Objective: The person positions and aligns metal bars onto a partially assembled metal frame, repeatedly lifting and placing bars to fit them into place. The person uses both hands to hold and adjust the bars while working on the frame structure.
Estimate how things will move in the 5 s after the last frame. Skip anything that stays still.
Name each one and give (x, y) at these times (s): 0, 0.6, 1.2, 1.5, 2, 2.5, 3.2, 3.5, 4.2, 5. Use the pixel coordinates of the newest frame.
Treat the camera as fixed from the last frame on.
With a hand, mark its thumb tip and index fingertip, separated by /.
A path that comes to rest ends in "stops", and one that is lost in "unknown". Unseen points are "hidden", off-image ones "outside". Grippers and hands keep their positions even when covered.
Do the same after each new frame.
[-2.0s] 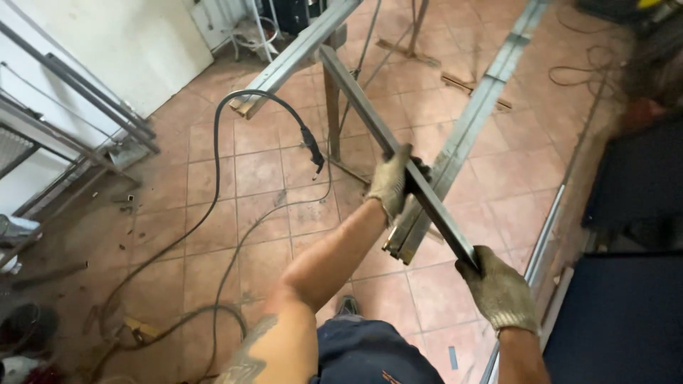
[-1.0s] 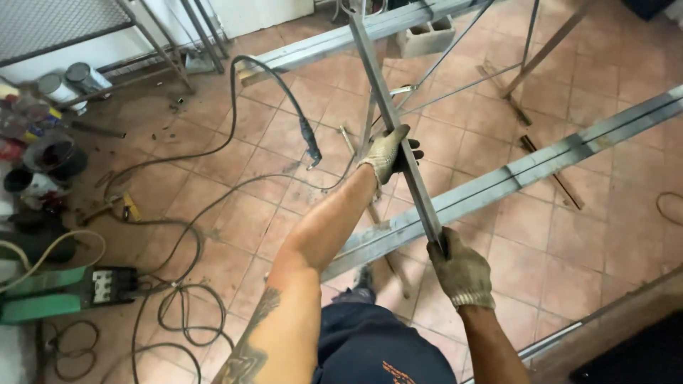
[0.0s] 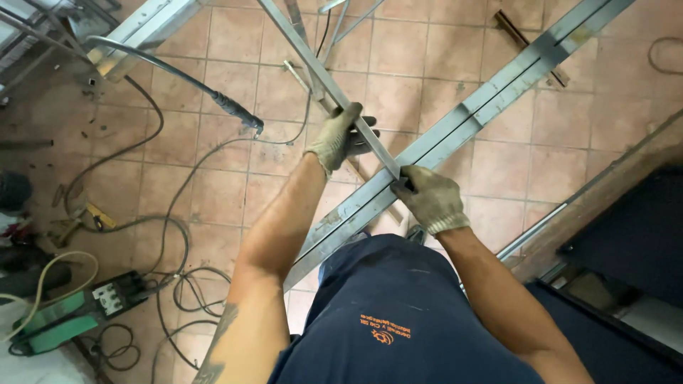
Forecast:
short square metal tube: (326, 83) (315, 57) (326, 82) (317, 79) (299, 60) stops
left hand: (358, 101)/(352, 104) (367, 93)/(357, 97) (373, 122)/(360, 123) (367, 127)/(349, 128) (363, 226)/(359, 216) (271, 371)/(272, 356) outside outside/(8, 371) outside outside
right hand: (394, 187)/(400, 171) (396, 179)/(405, 174) (411, 180)/(413, 168) (425, 191)/(425, 176) (418, 229)/(410, 216) (333, 369)/(293, 313) (159, 383)/(124, 367) (33, 304)/(10, 291) outside outside

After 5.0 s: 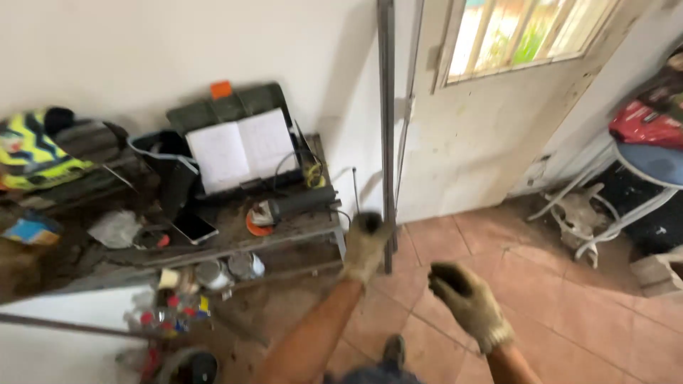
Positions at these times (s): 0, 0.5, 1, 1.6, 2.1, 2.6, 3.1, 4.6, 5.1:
long square metal tube: (390, 128) (390, 128) (431, 129) outside outside outside outside outside outside
left hand: (388, 220)/(380, 202) (412, 82)/(372, 63) (436, 142)/(426, 132) outside outside outside outside outside outside
right hand: (431, 284)/(430, 268) (454, 201)/(457, 191) (461, 169)/(463, 162) (616, 240)/(651, 250) outside outside outside unknown

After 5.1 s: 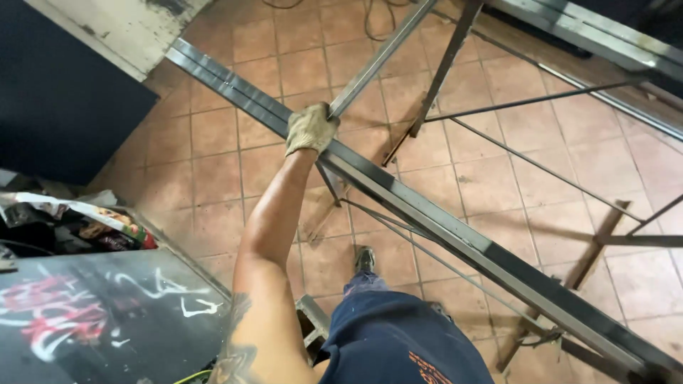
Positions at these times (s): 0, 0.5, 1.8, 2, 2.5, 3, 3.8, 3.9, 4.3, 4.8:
long square metal tube: (470, 241) (444, 231) (602, 363) (611, 366) outside outside outside outside outside outside
short square metal tube: (384, 53) (346, 45) hidden hidden hidden hidden hidden hidden hidden hidden
left hand: (340, 120)/(326, 118) (316, 108)/(308, 107) outside outside outside outside outside outside outside outside

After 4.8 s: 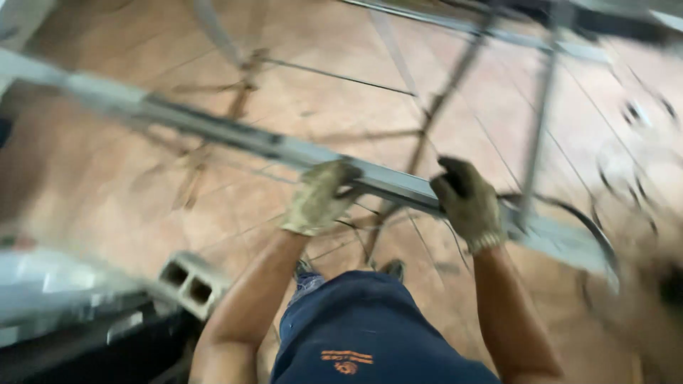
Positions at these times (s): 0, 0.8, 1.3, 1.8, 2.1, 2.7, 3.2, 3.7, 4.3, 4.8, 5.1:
long square metal tube: (283, 153) (101, 118) (92, 79) (92, 76) (84, 79) (83, 80) (81, 77) (407, 171) stops
left hand: (359, 188)/(361, 173) (24, 178)/(32, 171) outside (8, 12)/outside (14, 14)/outside (20, 16)/outside outside outside/(12, 19) (126, 249)/(149, 255) outside outside
right hand: (433, 180)/(442, 158) (109, 145)/(98, 128) (64, 87)/(68, 67) (51, 79)/(53, 62) (51, 78)/(55, 61) (46, 77)/(53, 57) (40, 77)/(47, 54) (43, 82)/(64, 55) (124, 281)/(151, 283) outside outside

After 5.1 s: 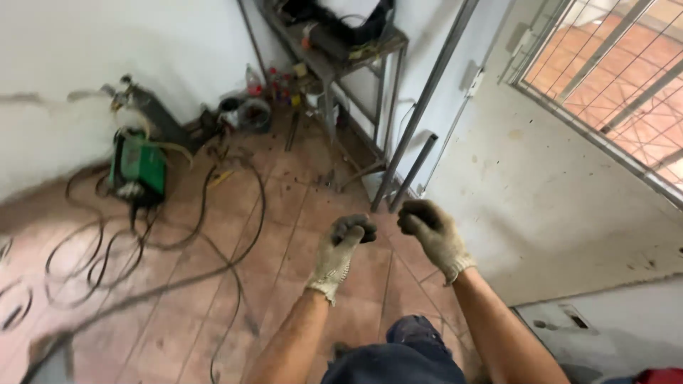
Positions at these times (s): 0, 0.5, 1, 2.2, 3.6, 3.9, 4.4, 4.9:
long square metal tube: (425, 101) (425, 101) (375, 121) (56, 248) outside outside outside outside
left hand: (370, 227)/(373, 221) (376, 108)/(370, 113) (356, 83)/(356, 89) outside outside outside outside unknown
right hand: (401, 218)/(401, 203) (456, 57)/(471, 52) (368, 94)/(365, 91) (36, 126)/(14, 127) outside outside outside unknown

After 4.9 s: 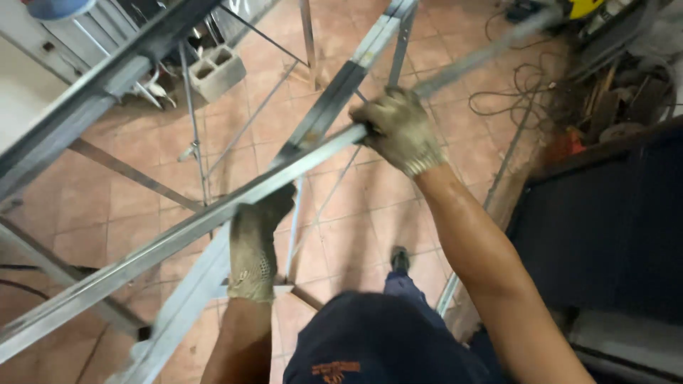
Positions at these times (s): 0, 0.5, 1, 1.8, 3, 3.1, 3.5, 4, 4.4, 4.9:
long square metal tube: (293, 169) (339, 93) (328, 114) (303, 143) (332, 101) (346, 73) (374, 25) (374, 14) (374, 11) (363, 27)
left hand: (260, 199)/(283, 184) (290, 167)/(277, 171) (304, 155)/(291, 156) (290, 173)/(276, 179) (328, 147)/(309, 148) (339, 110)/(321, 110) (400, 2)/outside outside outside (399, 1)/outside
right hand: (358, 138)/(353, 115) (343, 106)/(339, 87) (349, 101)/(349, 89) (341, 108)/(335, 97) (369, 56)/(369, 43) (391, 21)/(393, 12) outside outside outside outside

